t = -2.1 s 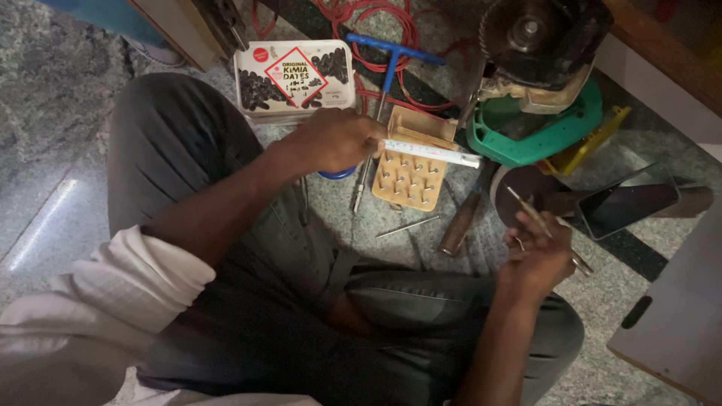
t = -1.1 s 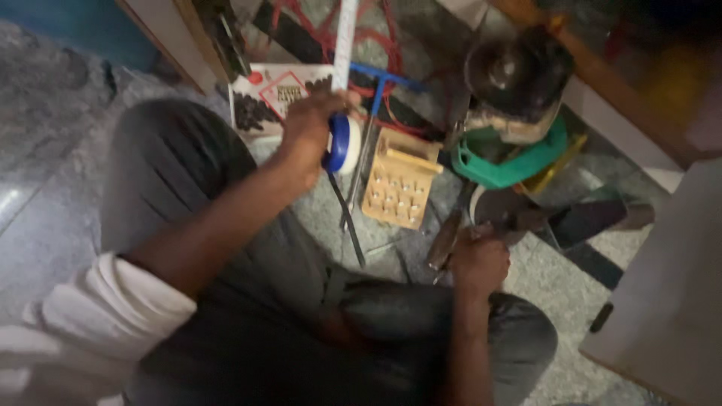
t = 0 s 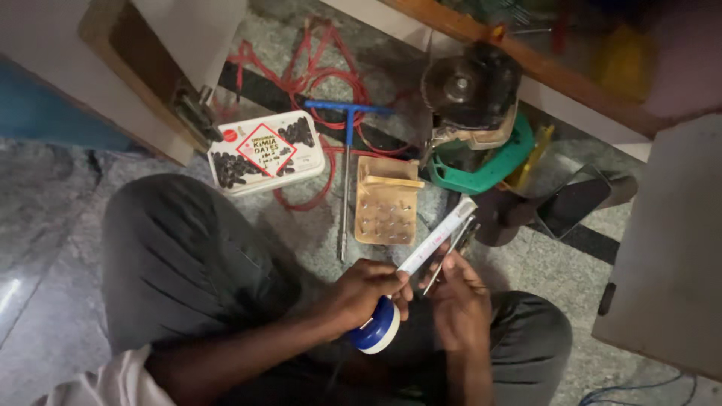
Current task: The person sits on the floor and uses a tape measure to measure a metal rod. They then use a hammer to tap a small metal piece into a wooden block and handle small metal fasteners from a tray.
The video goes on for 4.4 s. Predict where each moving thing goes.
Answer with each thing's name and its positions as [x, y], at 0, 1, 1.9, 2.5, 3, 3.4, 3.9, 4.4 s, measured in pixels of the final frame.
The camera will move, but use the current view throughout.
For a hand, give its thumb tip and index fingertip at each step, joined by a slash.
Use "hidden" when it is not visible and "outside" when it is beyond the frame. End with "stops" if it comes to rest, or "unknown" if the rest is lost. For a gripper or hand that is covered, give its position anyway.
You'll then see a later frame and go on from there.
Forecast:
blue and white tape measure: [376, 326] [367, 330] [371, 332] [369, 329] [367, 328] [367, 336] [368, 341] [366, 332]
long steel nail: [447, 257] [422, 264] hidden hidden [432, 255] [503, 247] [506, 250] [464, 254]
slim brass-colored pen: [463, 244] [468, 253] [468, 256] [469, 255] [469, 254] [455, 278] [455, 282] hidden
left hand: [406, 276]/[407, 298] [398, 287]/[397, 304] [400, 286]/[400, 306] [398, 284]/[399, 306] [397, 285]/[399, 307] [401, 298]/[400, 319] [404, 302]/[403, 325] [400, 291]/[400, 313]
right hand: [450, 259]/[440, 246] [438, 255]/[424, 247] [439, 255]/[427, 240] [437, 255]/[424, 238] [440, 259]/[432, 249] [503, 254]/[495, 242] [503, 257]/[497, 245] [468, 262]/[460, 251]

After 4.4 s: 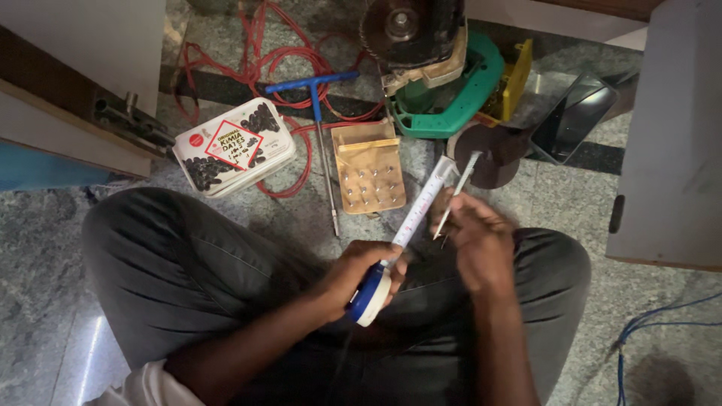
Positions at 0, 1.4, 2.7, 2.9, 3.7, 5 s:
long steel nail: [456, 195] [431, 204] [432, 201] [433, 201] [432, 204] [430, 207]
left hand: [396, 248]/[401, 270] [395, 245]/[399, 269] [394, 245]/[401, 268] [395, 245]/[402, 268] [392, 251]/[405, 256] [398, 248]/[408, 253]
right hand: [460, 202]/[450, 193] [428, 212]/[422, 205] stops

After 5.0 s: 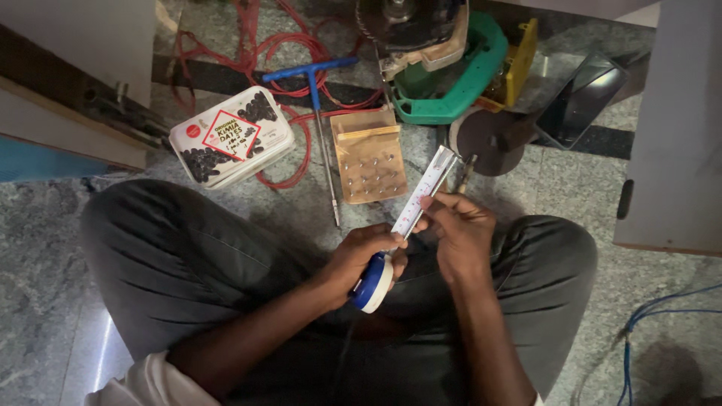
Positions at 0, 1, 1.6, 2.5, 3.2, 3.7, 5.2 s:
long steel nail: [432, 196] [473, 195] [450, 189] [462, 180] [441, 192] [432, 198] [449, 190]
slim brass-colored pen: [461, 186] hidden hidden hidden [463, 184] [462, 186] [454, 211]
left hand: [399, 239]/[410, 243] [401, 251]/[403, 250] [393, 237]/[395, 234] [395, 238]/[396, 243] stops
right hand: [426, 201]/[426, 195] [467, 193]/[464, 196] [447, 190]/[440, 188] [457, 185]/[452, 177] [432, 197]/[430, 191] [426, 203]/[423, 199] [443, 193]/[441, 187]

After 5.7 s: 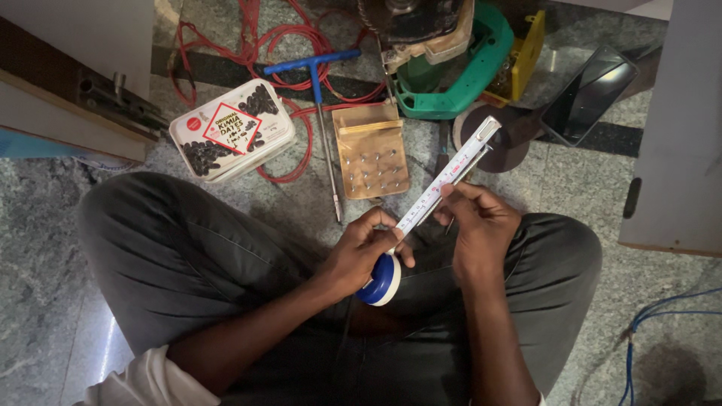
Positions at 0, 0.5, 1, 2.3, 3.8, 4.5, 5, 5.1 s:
blue and white tape measure: [380, 280] [381, 280] [381, 279] [383, 278] [312, 215] [280, 212] [308, 231] [324, 254]
long steel nail: [455, 185] [454, 185] [454, 185] [455, 183] [463, 199] [423, 207] [396, 223] [389, 220]
slim brass-colored pen: [456, 212] [455, 212] [455, 213] [455, 211] [451, 196] [439, 190] [429, 206] [425, 208]
left hand: [400, 231]/[402, 234] [401, 230]/[404, 234] [400, 231]/[402, 234] [400, 231]/[403, 234] [299, 169]/[305, 169] [252, 164]/[290, 172] [308, 191]/[322, 199] [333, 215]/[342, 220]
right hand: [449, 186]/[446, 184] [447, 187]/[445, 184] [447, 186]/[444, 184] [447, 186]/[446, 182] [470, 198]/[463, 196] [426, 204]/[424, 204] [396, 222]/[395, 217] [389, 223]/[387, 218]

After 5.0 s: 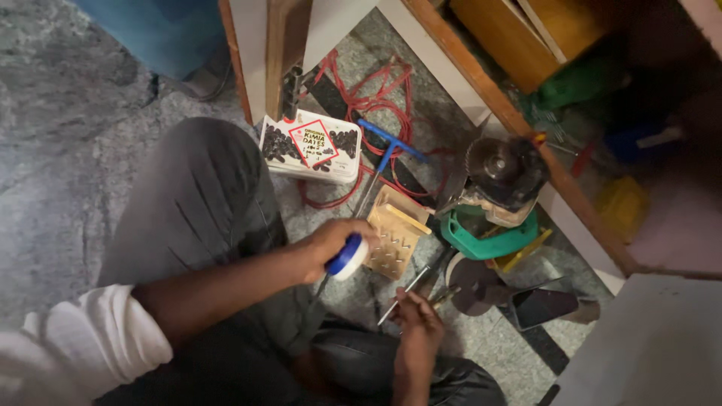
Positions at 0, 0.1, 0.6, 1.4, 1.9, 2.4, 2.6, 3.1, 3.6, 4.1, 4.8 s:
blue and white tape measure: [347, 257] [347, 283] [362, 314] [379, 277] [379, 261] [346, 225] [335, 221] [358, 233] [350, 310] stops
long steel nail: [403, 295] [402, 291] [464, 288] [475, 307] [483, 320] hidden hidden hidden hidden hidden [458, 309]
slim brass-colored pen: [437, 302] [436, 301] [433, 305] [430, 310] [434, 315] [437, 320] [438, 320] [441, 306] [484, 305] [482, 293] [421, 271]
left hand: [372, 230]/[375, 242] [377, 261]/[378, 268] [378, 288]/[374, 309] [397, 256]/[399, 265] [389, 279]/[402, 254] [376, 222]/[373, 215] [367, 220]/[367, 219] [383, 207]/[382, 221] [356, 280]/[360, 290] [352, 287]/[348, 289] [350, 285]/[343, 295]
right hand: [405, 296]/[403, 290] [403, 293]/[399, 287] [455, 290]/[454, 288] [461, 288]/[457, 298] [419, 281]/[414, 274] [481, 283]/[472, 278] [481, 287]/[474, 287] [436, 311]/[444, 312] [498, 318]/[486, 303] [488, 292]/[480, 294] [410, 265]/[417, 256]

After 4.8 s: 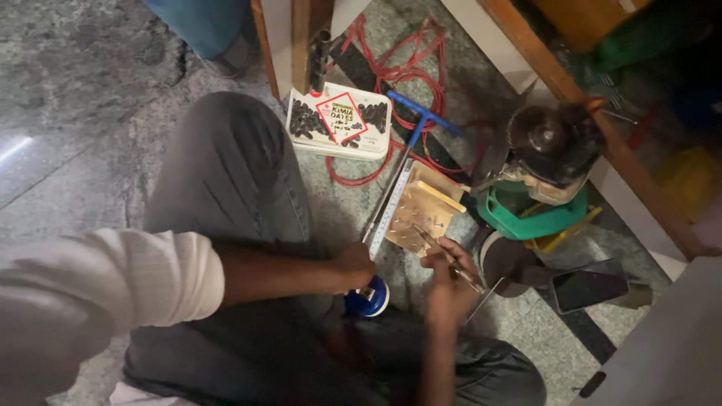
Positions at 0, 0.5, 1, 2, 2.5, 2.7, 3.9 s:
blue and white tape measure: [368, 297] [368, 296] [368, 293] [367, 292] [370, 291] [374, 287] [375, 225]
long steel nail: [485, 299] [485, 299] [485, 299] [485, 299] [485, 299] [485, 299] [475, 266]
slim brass-colored pen: [448, 258] [436, 260] [426, 260] [417, 253] [501, 292] [526, 332] [494, 287]
left hand: [371, 268]/[364, 278] [372, 265]/[367, 269] [378, 264]/[367, 266] [369, 261]/[367, 267] [372, 272]/[373, 263] [370, 253]/[378, 259] [387, 186]/[398, 198]
right hand: [437, 252]/[444, 242] [424, 251]/[429, 244] [413, 259]/[415, 244] [402, 245]/[405, 237] [503, 284]/[491, 282] [549, 313]/[542, 321] [485, 268]/[482, 260]

